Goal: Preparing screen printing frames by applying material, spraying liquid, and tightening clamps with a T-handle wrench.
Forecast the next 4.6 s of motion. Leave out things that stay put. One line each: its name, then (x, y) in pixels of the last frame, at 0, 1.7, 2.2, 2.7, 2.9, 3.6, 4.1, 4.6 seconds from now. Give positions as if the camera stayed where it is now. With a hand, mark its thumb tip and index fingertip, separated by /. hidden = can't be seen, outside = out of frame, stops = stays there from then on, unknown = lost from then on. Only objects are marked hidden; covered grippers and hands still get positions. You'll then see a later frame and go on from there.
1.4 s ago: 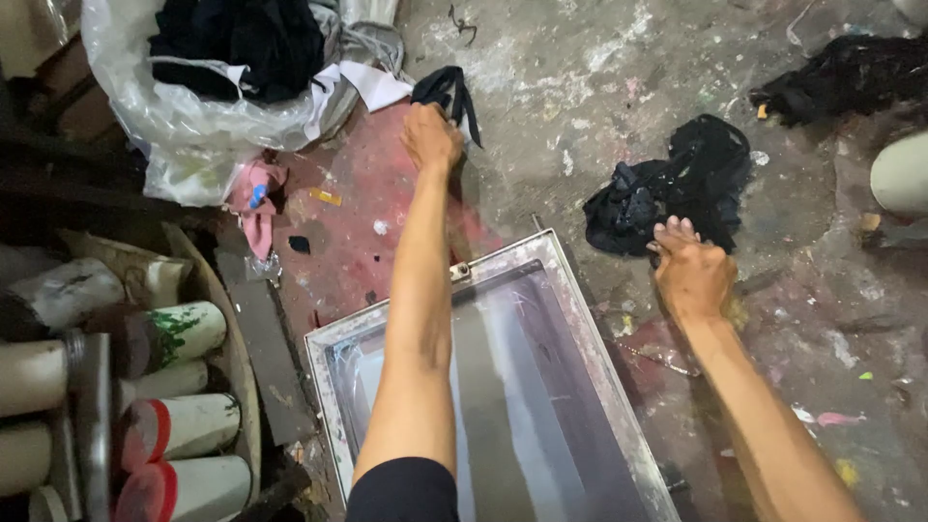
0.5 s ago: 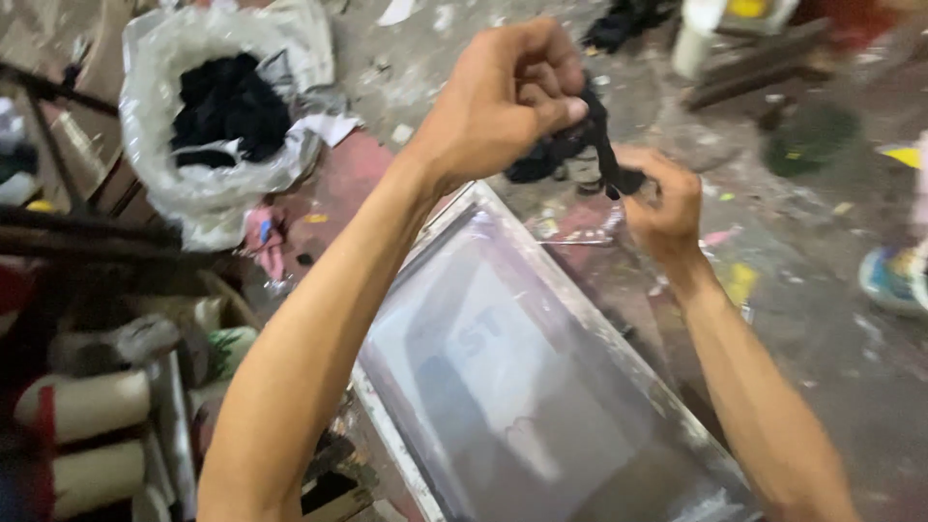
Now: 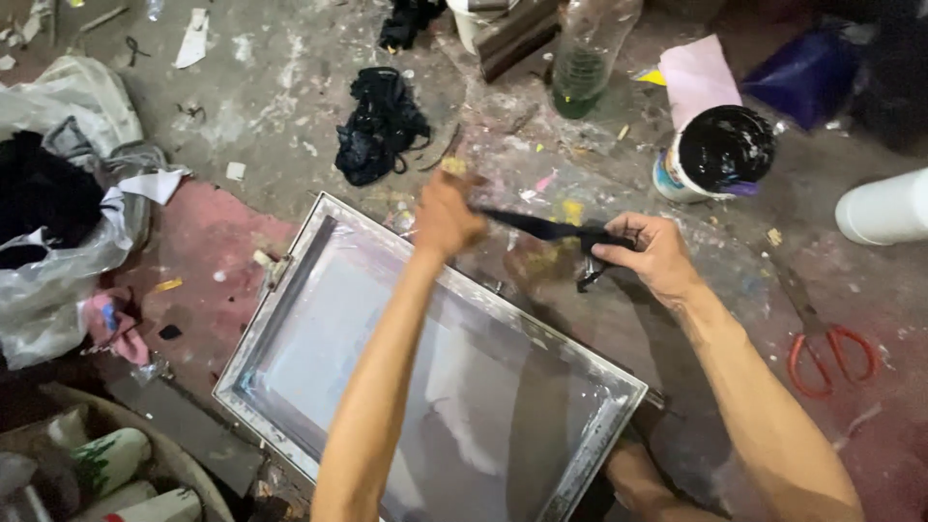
small black cloth scrap: (558, 231) (529, 248) (497, 225) (509, 203) (523, 210) (540, 222) (516, 204) (501, 174)
clear plastic bottle with red cap and green liquid: (594, 41) (594, 41) (591, 64) (582, 219) (616, 288) (624, 297) (596, 245) (611, 58)
left hand: (478, 220)/(450, 173) (508, 236)/(505, 247) (476, 230)/(479, 216) (480, 210)/(497, 189) (502, 210)/(509, 205) (521, 219)/(531, 226) (494, 205)/(504, 209) (508, 181)/(519, 209)
right hand: (592, 252)/(602, 235) (574, 142)/(618, 81) (592, 18)/outside (574, 234)/(575, 133) (577, 286)/(569, 216) (570, 274)/(575, 222) (578, 263)/(590, 183) (599, 67)/(703, 25)

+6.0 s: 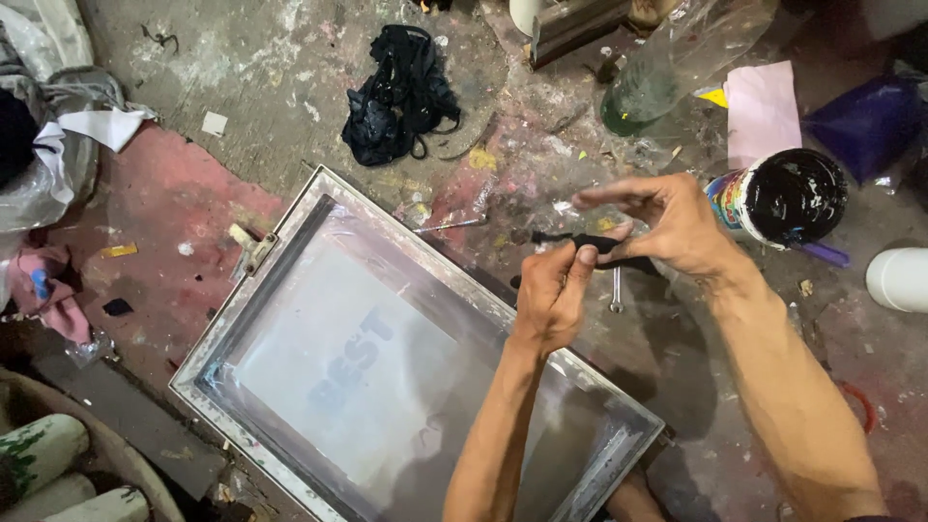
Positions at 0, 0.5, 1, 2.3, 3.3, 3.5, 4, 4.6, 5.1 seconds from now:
small black cloth scrap: (597, 248) (600, 234) (576, 249) (569, 232) (565, 221) (560, 227) (635, 207) (578, 217) (587, 222)
left hand: (588, 246)/(602, 274) (587, 229)/(607, 260) (552, 230)/(577, 257) (551, 239)/(587, 252) (538, 211)/(549, 243) (531, 206)/(543, 240) (479, 205)/(578, 188) (514, 186)/(549, 152) (506, 183)/(568, 150)
right hand: (594, 262)/(584, 191) (582, 256)/(589, 226) (598, 250)/(585, 214) (587, 208)/(598, 168) (561, 235)/(569, 216) (585, 237)/(579, 221) (645, 198)/(648, 190) (580, 274)/(563, 268) (597, 265)/(578, 260)

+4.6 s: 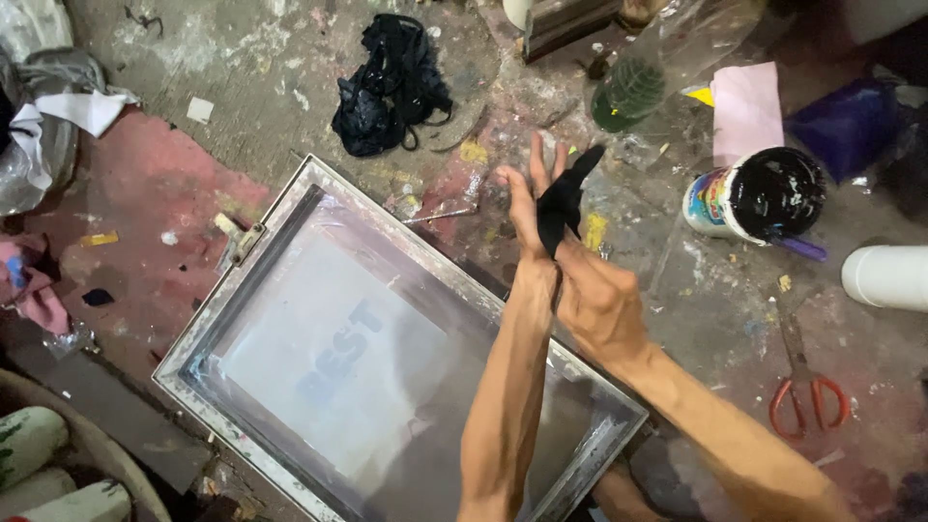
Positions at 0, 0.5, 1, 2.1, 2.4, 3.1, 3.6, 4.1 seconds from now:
small black cloth scrap: (561, 206) (570, 211) (631, 198) (637, 170) (609, 182) (589, 191) (660, 203) (566, 212)
left hand: (500, 177)/(535, 144) (492, 174)/(553, 142) (634, 251)/(609, 156) (587, 259)/(614, 211) (581, 254)/(612, 205) (573, 252)/(579, 221) (574, 255)/(594, 222) (564, 266)/(586, 224)
right hand: (562, 261)/(546, 256) (579, 253)/(561, 248) (661, 202)/(657, 193) (667, 201)/(644, 179) (630, 209)/(602, 189) (579, 239)/(557, 223) (679, 188)/(664, 177) (588, 253)/(566, 245)

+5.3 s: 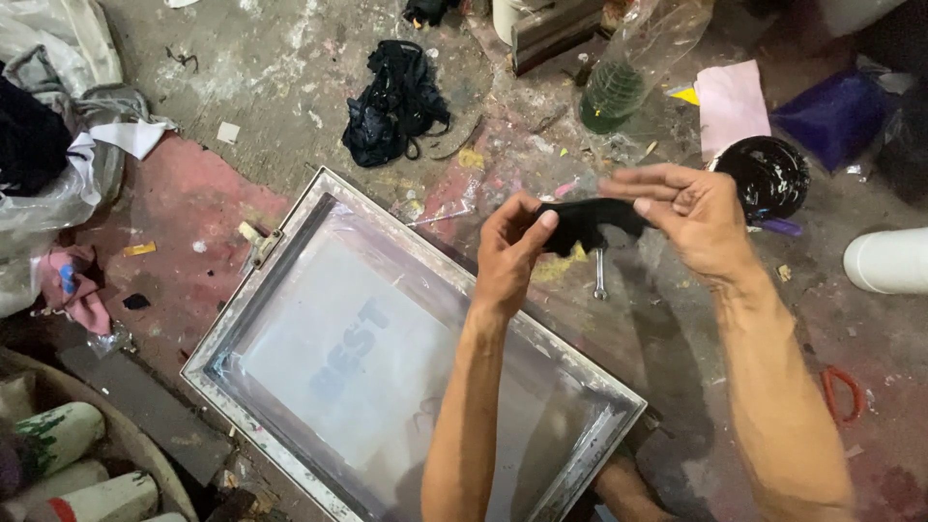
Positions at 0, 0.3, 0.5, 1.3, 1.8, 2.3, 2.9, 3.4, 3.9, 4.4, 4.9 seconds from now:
small black cloth scrap: (589, 222) (546, 179) (580, 183) (557, 236) (517, 240) (561, 259) (487, 254) (546, 238) (528, 281) (514, 301) (570, 240)
left hand: (550, 215)/(548, 220) (554, 211)/(555, 208) (591, 224)/(589, 216) (571, 255)/(572, 255) (514, 264)/(523, 260) (551, 278)/(560, 277) (458, 272)/(466, 265) (553, 275)/(560, 235) (538, 279)/(539, 267) (520, 270)/(508, 286) (544, 253)/(565, 237)
right hand: (629, 210)/(618, 176) (710, 188)/(581, 184) (676, 210)/(570, 200) (705, 187)/(589, 135) (696, 194)/(586, 162) (622, 208)/(594, 135) (544, 244)/(521, 212) (560, 229)/(526, 201) (534, 280)/(548, 290) (566, 260)/(525, 271) (586, 320)/(555, 290)

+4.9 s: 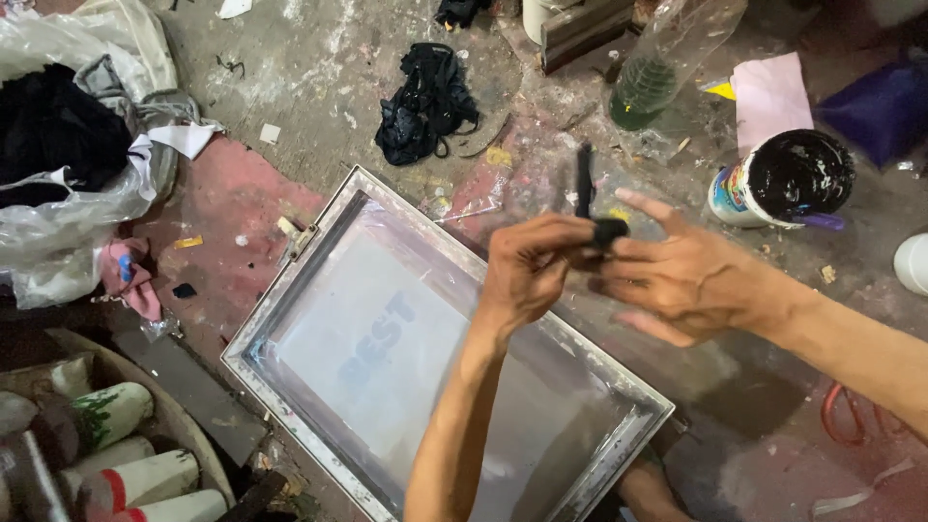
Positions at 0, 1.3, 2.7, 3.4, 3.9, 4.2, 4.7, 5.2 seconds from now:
small black cloth scrap: (600, 232) (600, 223) (581, 220) (537, 190) (588, 224) (584, 173) (607, 201) (575, 235)
left hand: (573, 245)/(595, 229) (607, 243)/(613, 235) (563, 224)/(570, 215) (552, 224)/(555, 206) (568, 215)/(577, 209) (575, 223)/(575, 202) (586, 223)/(596, 214) (532, 225)/(541, 221)
right hand: (614, 312)/(583, 281) (610, 330)/(624, 280) (692, 239)/(631, 163) (583, 323)/(638, 192) (569, 302)/(578, 177) (578, 293)/(574, 202) (632, 201)/(577, 209) (598, 223)/(605, 235)

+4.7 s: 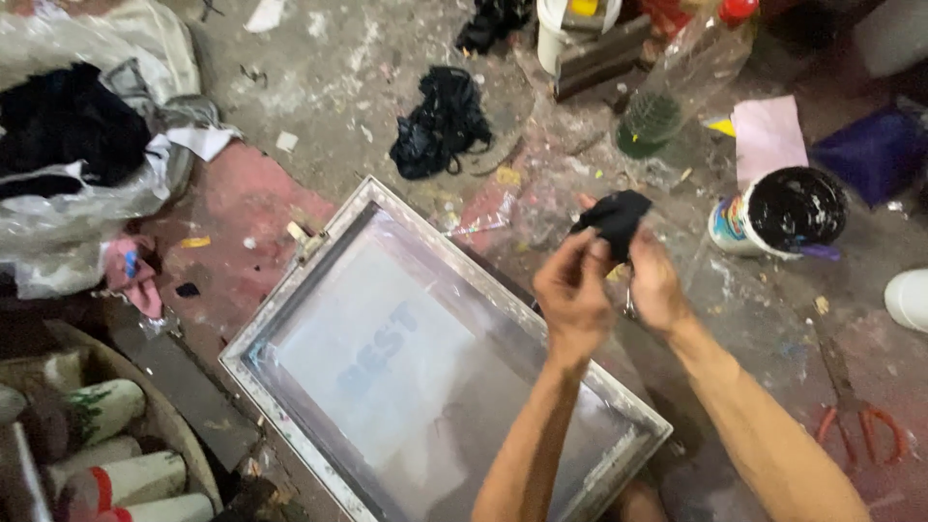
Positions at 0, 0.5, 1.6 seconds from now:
small black cloth scrap: (615, 222) (583, 253) (669, 288)
left hand: (595, 242)/(605, 234) (542, 243)/(550, 239) (623, 302)/(631, 282)
right hand: (639, 222)/(585, 228) (606, 243)/(612, 254) (754, 289)/(757, 295)

